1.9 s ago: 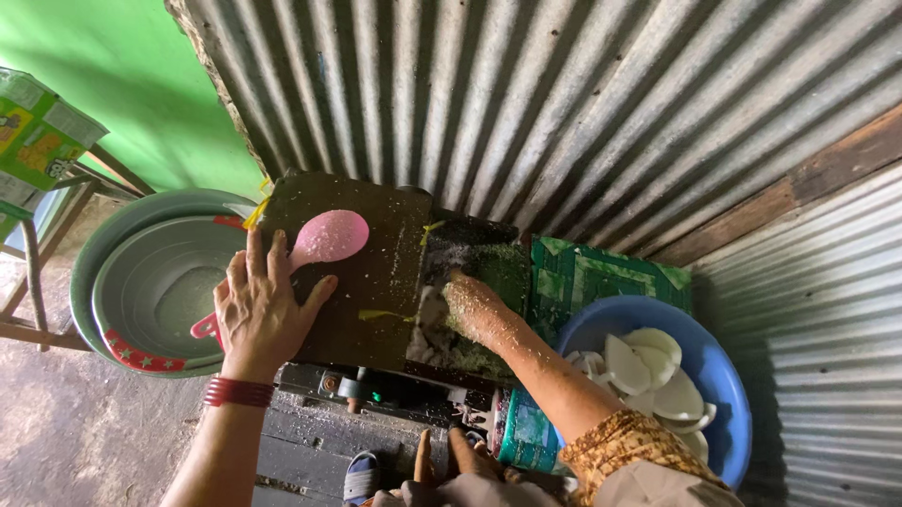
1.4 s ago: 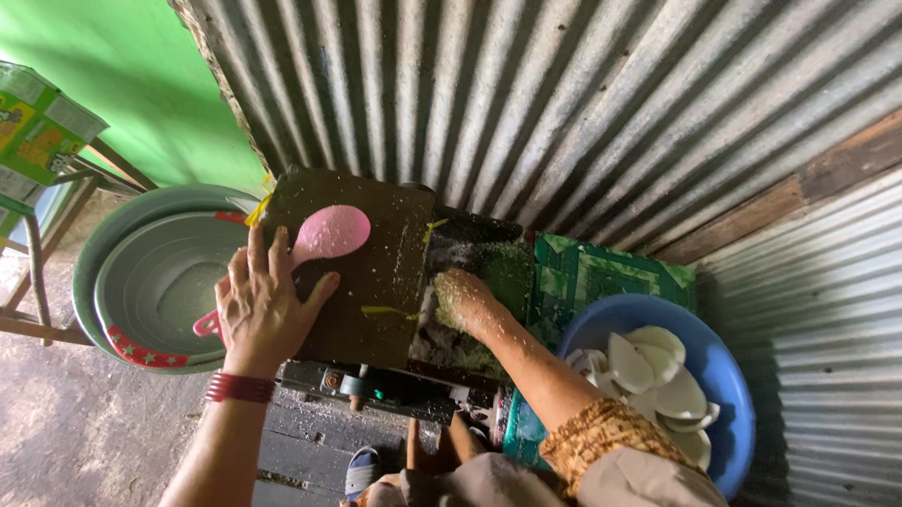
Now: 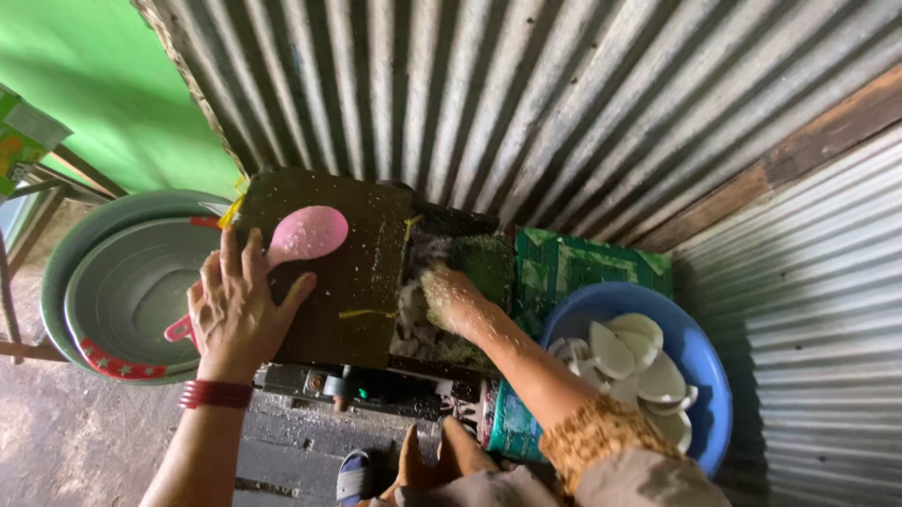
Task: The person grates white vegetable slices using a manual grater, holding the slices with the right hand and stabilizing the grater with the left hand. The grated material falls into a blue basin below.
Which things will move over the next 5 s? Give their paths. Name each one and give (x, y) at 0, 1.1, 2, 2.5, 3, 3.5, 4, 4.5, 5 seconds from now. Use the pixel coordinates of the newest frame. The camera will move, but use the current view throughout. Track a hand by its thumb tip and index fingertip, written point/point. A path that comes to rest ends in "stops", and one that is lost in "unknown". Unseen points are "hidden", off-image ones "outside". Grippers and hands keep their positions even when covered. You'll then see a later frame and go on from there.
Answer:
white coconut slice: (610, 351) (610, 351) (593, 335) (600, 301) (428, 298) (421, 300) (420, 303) (423, 330) (418, 324)
right hand: (433, 293)/(435, 283) (431, 306)/(427, 305) (594, 357)/(591, 329) (618, 302)/(619, 268) (463, 304)/(445, 278) (444, 301)/(444, 292) (442, 317)/(431, 280) (469, 332)/(441, 309) (440, 326)/(433, 296)

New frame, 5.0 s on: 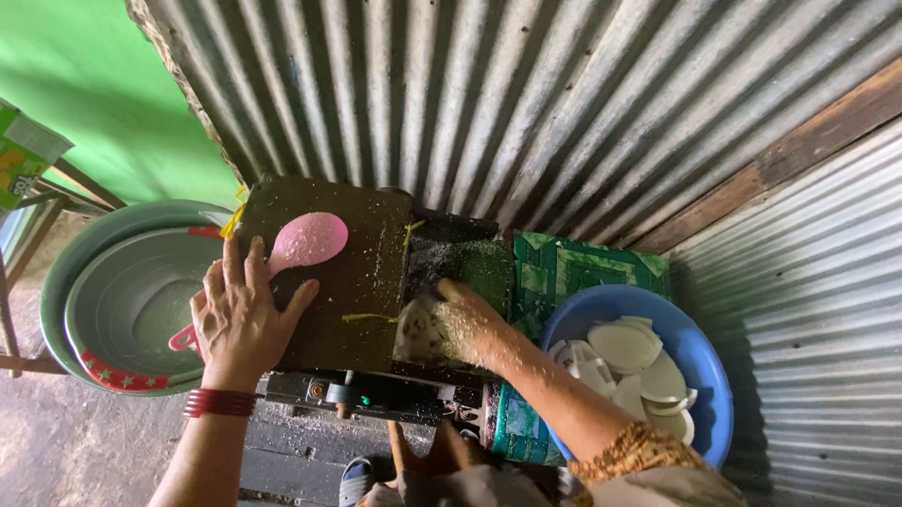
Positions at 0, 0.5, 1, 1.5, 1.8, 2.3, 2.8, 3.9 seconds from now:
white coconut slice: (420, 330) (414, 325) (416, 313) (417, 315) (420, 305) (415, 310) (414, 322) (415, 323)
right hand: (442, 331)/(434, 301) (444, 338)/(441, 321) (428, 293)/(429, 266) (428, 283)/(425, 279) (444, 302)/(450, 300) (441, 315)/(434, 303) (422, 297)/(419, 288) (429, 316)/(418, 306)

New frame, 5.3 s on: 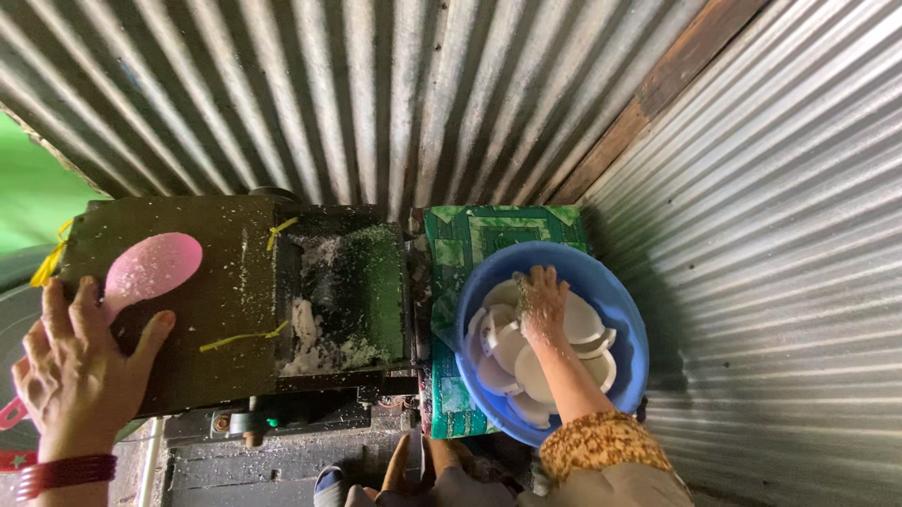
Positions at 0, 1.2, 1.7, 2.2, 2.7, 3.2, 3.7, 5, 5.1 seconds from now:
rounded white coconut slice: (538, 300) (295, 315) (318, 305) (320, 307) (323, 310) (323, 308) (324, 310) (310, 319) (311, 317)
left hand: (172, 322)/(79, 289) (161, 336)/(63, 302) (163, 338)/(65, 304) (164, 336)/(66, 303) (164, 337)/(67, 305) (165, 335)/(67, 302) stops
right hand: (527, 301)/(519, 278) (351, 306)/(324, 286) (369, 296)/(363, 289) (355, 298)/(338, 286) (359, 298)/(355, 292) (360, 309)/(358, 298) (348, 306)/(344, 296) (345, 314)/(349, 317) (345, 315)/(349, 318)

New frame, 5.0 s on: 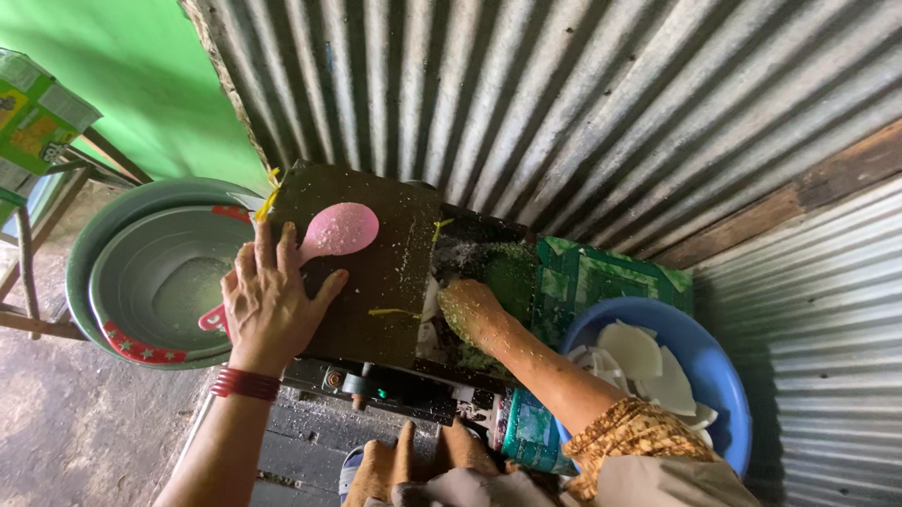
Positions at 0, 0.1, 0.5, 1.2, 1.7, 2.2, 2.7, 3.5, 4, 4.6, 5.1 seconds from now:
large white coconut slice: (630, 349) (630, 349) (630, 349) (630, 349) (630, 349) (633, 314) (458, 286) (448, 296) (447, 286) (446, 282) (444, 297)
right hand: (452, 307)/(453, 311) (450, 308)/(452, 312) (454, 311)/(453, 314) (430, 321)/(425, 313) (629, 328)/(636, 312) (656, 335)/(657, 322) (489, 270)/(479, 248) (480, 299)/(471, 277) (474, 292)/(469, 271) (479, 286)/(469, 281) (476, 294)/(482, 295)

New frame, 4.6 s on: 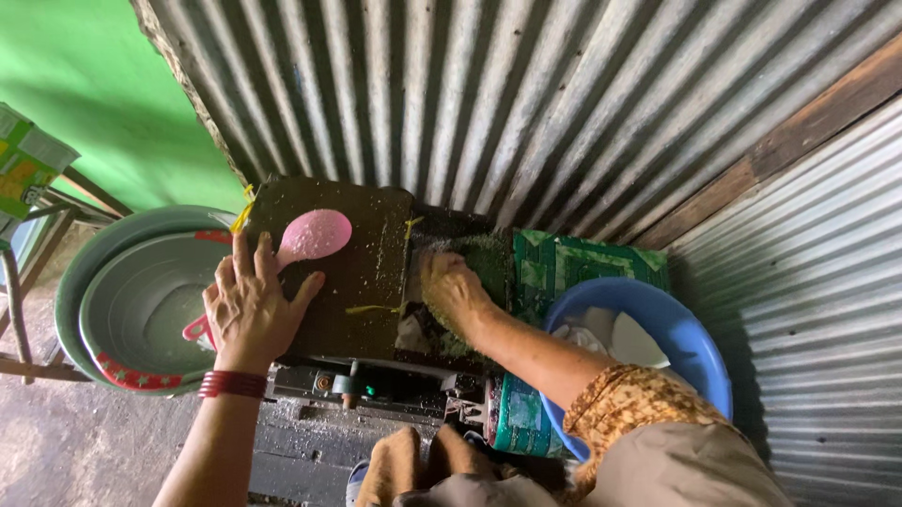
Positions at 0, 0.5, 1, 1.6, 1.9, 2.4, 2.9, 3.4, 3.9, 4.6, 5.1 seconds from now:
large white coconut slice: (424, 279) (421, 291) (418, 292) (422, 293) (420, 292) (420, 297) (421, 296) (430, 294) (420, 294) (425, 278) (424, 292)
right hand: (457, 280)/(447, 276) (452, 286)/(457, 286) (448, 294)/(445, 278) (459, 315)/(450, 301) (453, 322)/(441, 300) (442, 322)/(445, 311) (428, 314)/(431, 277) (446, 319)/(450, 283) (439, 307)/(439, 291) (426, 281)/(426, 249) (435, 310)/(433, 274)

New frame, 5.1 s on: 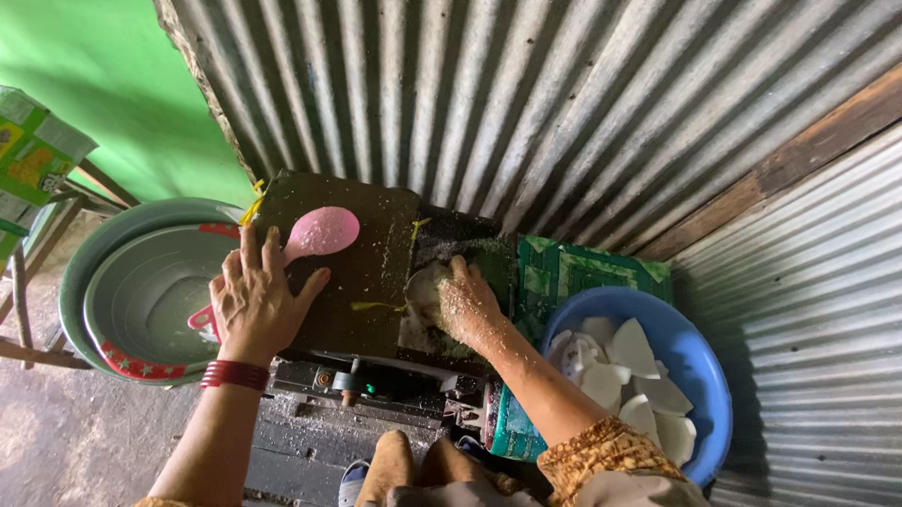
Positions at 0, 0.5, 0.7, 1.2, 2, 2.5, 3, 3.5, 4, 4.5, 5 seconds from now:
large white coconut slice: (428, 293) (427, 300) (427, 296) (429, 298) (430, 295) (429, 300) (427, 291) (442, 298) (440, 302) (454, 292) (449, 301)
right hand: (439, 311)/(438, 275) (452, 319)/(455, 314) (449, 320)/(448, 312) (439, 293)/(436, 281) (447, 310)/(450, 294) (444, 312)/(442, 293) (426, 296)/(435, 266) (442, 282)/(442, 255) (454, 285)/(451, 281) (456, 308)/(451, 271) (455, 307)/(447, 278)

